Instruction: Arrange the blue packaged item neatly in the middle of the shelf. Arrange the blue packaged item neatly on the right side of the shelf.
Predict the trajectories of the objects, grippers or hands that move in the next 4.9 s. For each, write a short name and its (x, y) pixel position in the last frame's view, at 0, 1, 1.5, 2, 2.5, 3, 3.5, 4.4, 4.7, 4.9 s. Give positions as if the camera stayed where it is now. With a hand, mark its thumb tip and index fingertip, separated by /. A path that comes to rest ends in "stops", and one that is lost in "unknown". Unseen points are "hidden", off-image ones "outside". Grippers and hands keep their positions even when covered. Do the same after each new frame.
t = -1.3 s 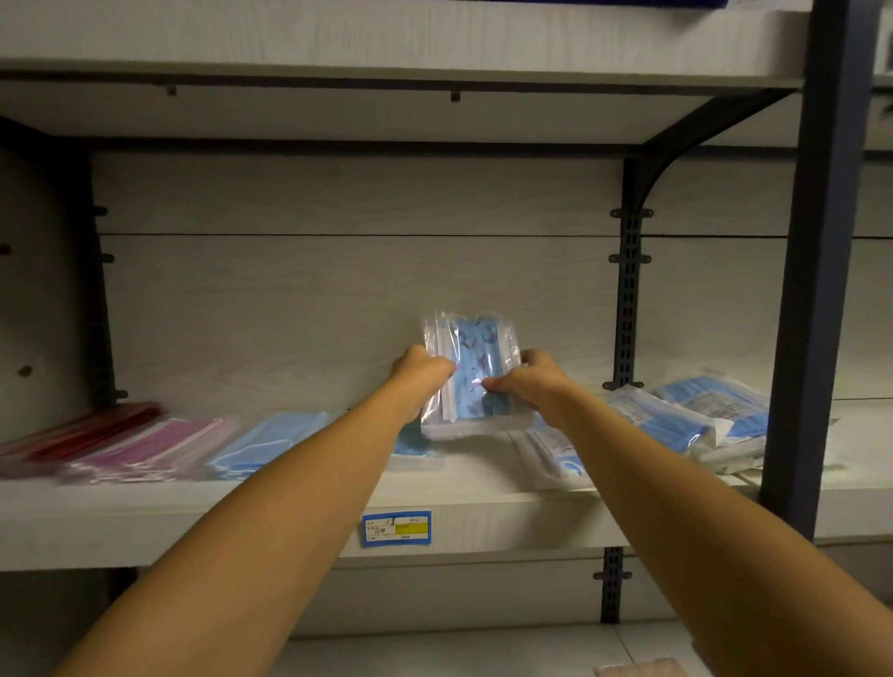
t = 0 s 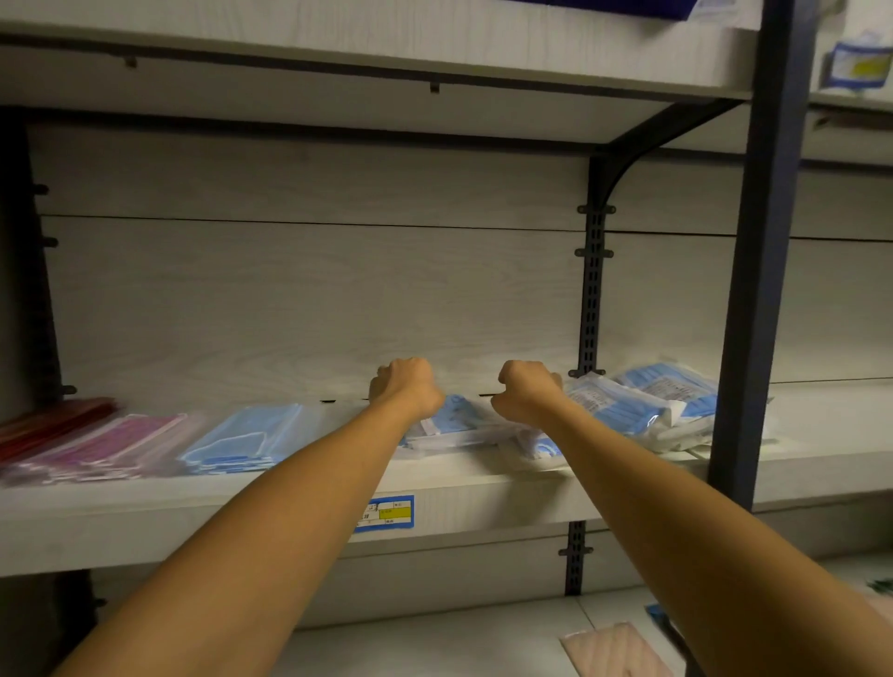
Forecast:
stack of white-labeled blue mask packs: (635, 412) (635, 412) (635, 412) (635, 412) (635, 412) (585, 423) (577, 422) (578, 417) (587, 411) (587, 409)
left hand: (427, 396)/(421, 392) (518, 396)/(509, 386) (516, 375)/(515, 362) (548, 363)/(550, 350) (541, 392)/(542, 378) (542, 411)/(538, 389) (541, 403)/(527, 391) (554, 390)/(521, 397) (559, 382)/(517, 400) (576, 383)/(537, 401)
right hand: (501, 395)/(504, 383) (569, 385)/(581, 382) (562, 376)/(580, 363) (583, 368)/(613, 360) (609, 380)/(669, 395) (608, 376)/(646, 388) (591, 379)/(623, 411) (565, 375)/(586, 385) (570, 374)/(581, 388) (584, 371)/(593, 390)

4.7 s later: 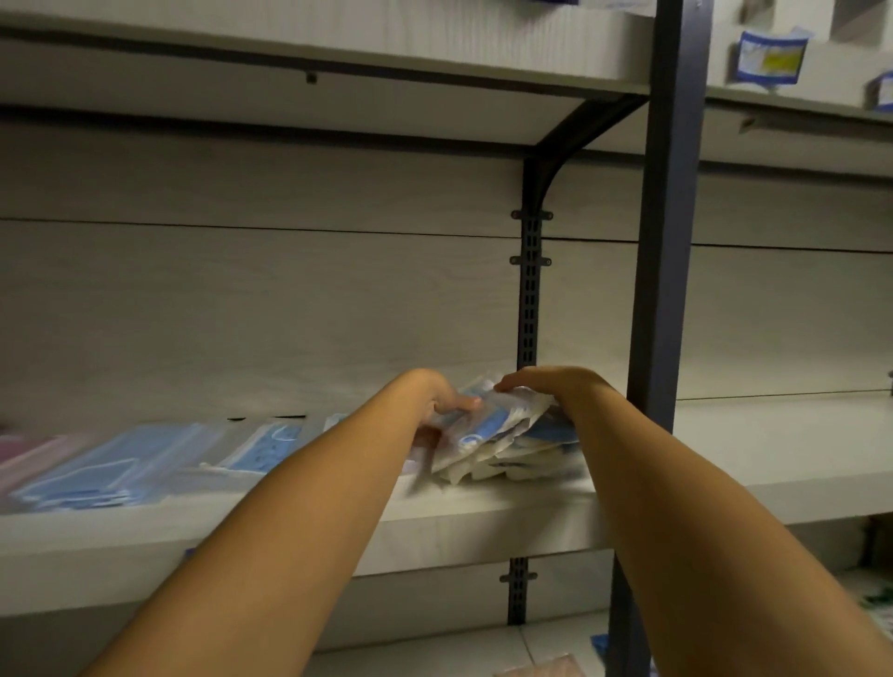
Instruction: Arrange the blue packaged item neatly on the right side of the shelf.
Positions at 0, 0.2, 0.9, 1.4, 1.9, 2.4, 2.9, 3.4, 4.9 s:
stack of white-labeled blue mask packs: (505, 433) (503, 431) (489, 396) (476, 360) (471, 363) (475, 362) (480, 361) (483, 356) (498, 424)
left hand: (477, 401)/(438, 419) (493, 403)/(458, 420) (494, 372)/(481, 380) (491, 350)/(443, 308) (477, 361)/(441, 326) (473, 373)/(450, 341) (481, 356)/(446, 338) (472, 356)/(441, 343) (472, 396)/(458, 407)
right hand: (493, 391)/(508, 406) (505, 388)/(517, 408) (490, 357)/(495, 384) (484, 353)/(510, 321) (478, 360)/(492, 342) (475, 364)/(498, 350) (486, 359)/(509, 343) (489, 346)/(510, 345) (489, 391)/(510, 411)

